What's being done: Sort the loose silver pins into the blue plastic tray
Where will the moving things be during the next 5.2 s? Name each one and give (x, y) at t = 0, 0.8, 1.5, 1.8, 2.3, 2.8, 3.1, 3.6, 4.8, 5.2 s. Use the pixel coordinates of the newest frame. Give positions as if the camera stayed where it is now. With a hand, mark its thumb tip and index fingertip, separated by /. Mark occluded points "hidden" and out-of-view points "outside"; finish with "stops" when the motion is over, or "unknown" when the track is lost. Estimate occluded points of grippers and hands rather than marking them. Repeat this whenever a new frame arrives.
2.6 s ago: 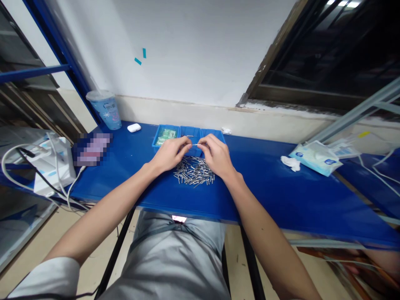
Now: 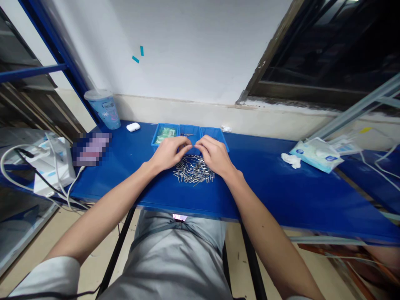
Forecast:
silver pin: (194, 146) (225, 121) hidden hidden hidden hidden hidden hidden hidden hidden
silver pin: hidden hidden hidden (193, 157) (193, 148) (194, 148) (194, 149) (193, 147) stops
left hand: (191, 147)/(191, 149) (192, 161)/(192, 162) (189, 163)/(189, 167) (192, 160)/(190, 162) (190, 146)/(190, 147) (193, 151)/(191, 153) (194, 151)/(194, 150) (190, 149)/(193, 150) stops
right hand: (197, 145)/(194, 149) (231, 127)/(227, 125) (206, 139)/(202, 140) (204, 140)/(200, 141) (195, 149)/(193, 151) (196, 147)/(194, 151) (193, 148)/(198, 157) (194, 150)/(189, 148) (196, 145)/(195, 149) (198, 144)/(196, 149)

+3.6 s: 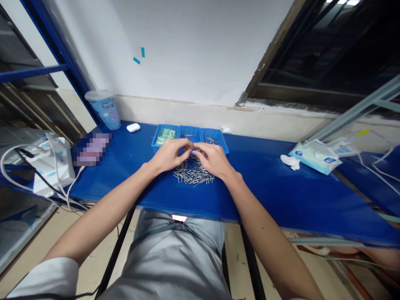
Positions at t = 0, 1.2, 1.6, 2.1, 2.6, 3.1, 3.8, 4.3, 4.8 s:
silver pin: (193, 148) (194, 148) (195, 146) (220, 128) hidden hidden hidden hidden hidden
left hand: (191, 150)/(193, 151) (191, 150)/(191, 152) (192, 148)/(191, 150) (191, 151)/(191, 152) (185, 162)/(189, 163) (188, 161)/(187, 162) (192, 152)/(192, 152) (190, 155)/(192, 155) (190, 150)/(191, 150)
right hand: (194, 151)/(189, 149) (196, 146)/(195, 150) (198, 145)/(196, 150) (228, 131)/(223, 134) (212, 138)/(207, 138) (207, 142)/(201, 143) (197, 150)/(196, 154) (194, 152)/(193, 154) (194, 151)/(192, 155)

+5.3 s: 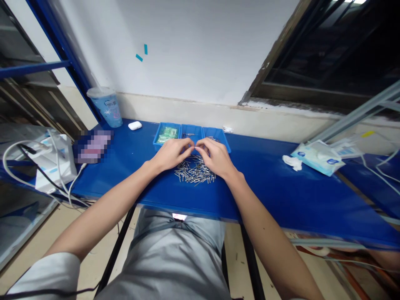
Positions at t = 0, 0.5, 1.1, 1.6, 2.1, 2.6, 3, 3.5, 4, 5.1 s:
silver pin: (195, 147) (195, 147) (196, 145) (197, 146) (197, 141) (230, 123) hidden hidden hidden hidden
left hand: (193, 149)/(193, 150) (194, 149)/(193, 152) (193, 147)/(191, 150) (193, 148)/(192, 151) (191, 143)/(190, 146) (189, 161)/(191, 163) (190, 161)/(191, 164) (192, 163)/(190, 164) (188, 163)/(190, 167) (193, 147)/(192, 148)
right hand: (197, 147)/(195, 148) (198, 147)/(196, 149) (202, 144)/(200, 146) (200, 144)/(199, 148) (207, 140)/(204, 143) (236, 129)/(233, 126) (210, 138)/(206, 141) (206, 140)/(203, 144) (204, 141)/(202, 144) (199, 146)/(197, 150)

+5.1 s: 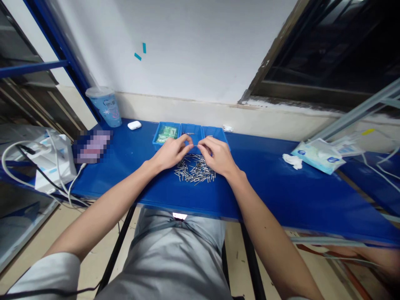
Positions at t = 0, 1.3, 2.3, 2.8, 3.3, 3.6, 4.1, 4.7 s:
silver pin: (196, 145) (194, 146) (226, 130) hidden hidden hidden hidden hidden
left hand: (193, 146)/(192, 147) (192, 145)/(188, 152) (194, 147)/(192, 152) (187, 161)/(189, 162) (195, 153)/(194, 153) (194, 147)/(194, 148) (193, 146)/(193, 148) (192, 148)/(192, 153)
right hand: (199, 146)/(196, 149) (195, 148)/(193, 151) (233, 136)/(225, 139) (218, 131)/(216, 131) (199, 148)/(198, 153) (194, 152)/(195, 155) (193, 149)/(194, 154) (198, 144)/(197, 147)

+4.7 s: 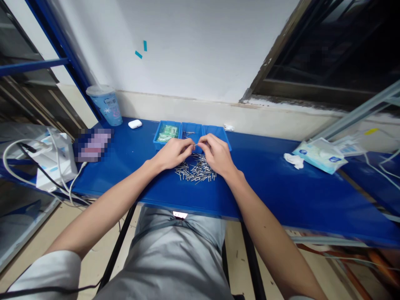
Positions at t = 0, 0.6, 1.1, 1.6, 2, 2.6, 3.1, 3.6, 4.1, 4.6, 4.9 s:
silver pin: (196, 144) (196, 145) (194, 147) (195, 146) (196, 144) (207, 137) hidden hidden hidden hidden hidden
left hand: (193, 146)/(193, 152) (192, 148)/(191, 153) (192, 148)/(190, 155) (192, 148)/(191, 154) (192, 146)/(196, 145) (187, 155)/(187, 155) (193, 158)/(193, 160) (204, 189)/(200, 168) (202, 177)/(198, 165) (198, 169)/(198, 170) (197, 167)/(196, 170)
right hand: (199, 143)/(197, 146) (197, 144)/(198, 149) (194, 149)/(195, 149) (194, 150)/(194, 147) (199, 143)/(197, 148) (203, 138)/(202, 140) (197, 144)/(198, 150) stops

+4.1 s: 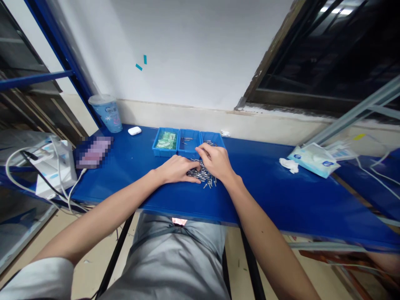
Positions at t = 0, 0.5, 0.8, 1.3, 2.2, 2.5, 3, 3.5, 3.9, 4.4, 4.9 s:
silver pin: hidden hidden hidden (194, 156) (192, 153) (192, 152) (193, 153) (192, 150) stops
left hand: (200, 182)/(196, 171) (196, 174)/(196, 176) (195, 173)/(195, 175) (192, 160)/(192, 160) (192, 157)/(192, 157) (190, 155)/(192, 155) (191, 154)/(191, 155) (191, 154)/(189, 157) (188, 150)/(186, 155) (188, 151)/(187, 154) (189, 152)/(187, 158)
right hand: (197, 148)/(196, 154) (197, 148)/(197, 154) (197, 148)/(197, 155) (196, 150)/(195, 155) (193, 153)/(194, 158) (194, 154)/(191, 154) (194, 154)/(194, 155) (195, 153)/(192, 153) (191, 146)/(190, 149) (194, 147)/(189, 149) (192, 149)/(190, 153)

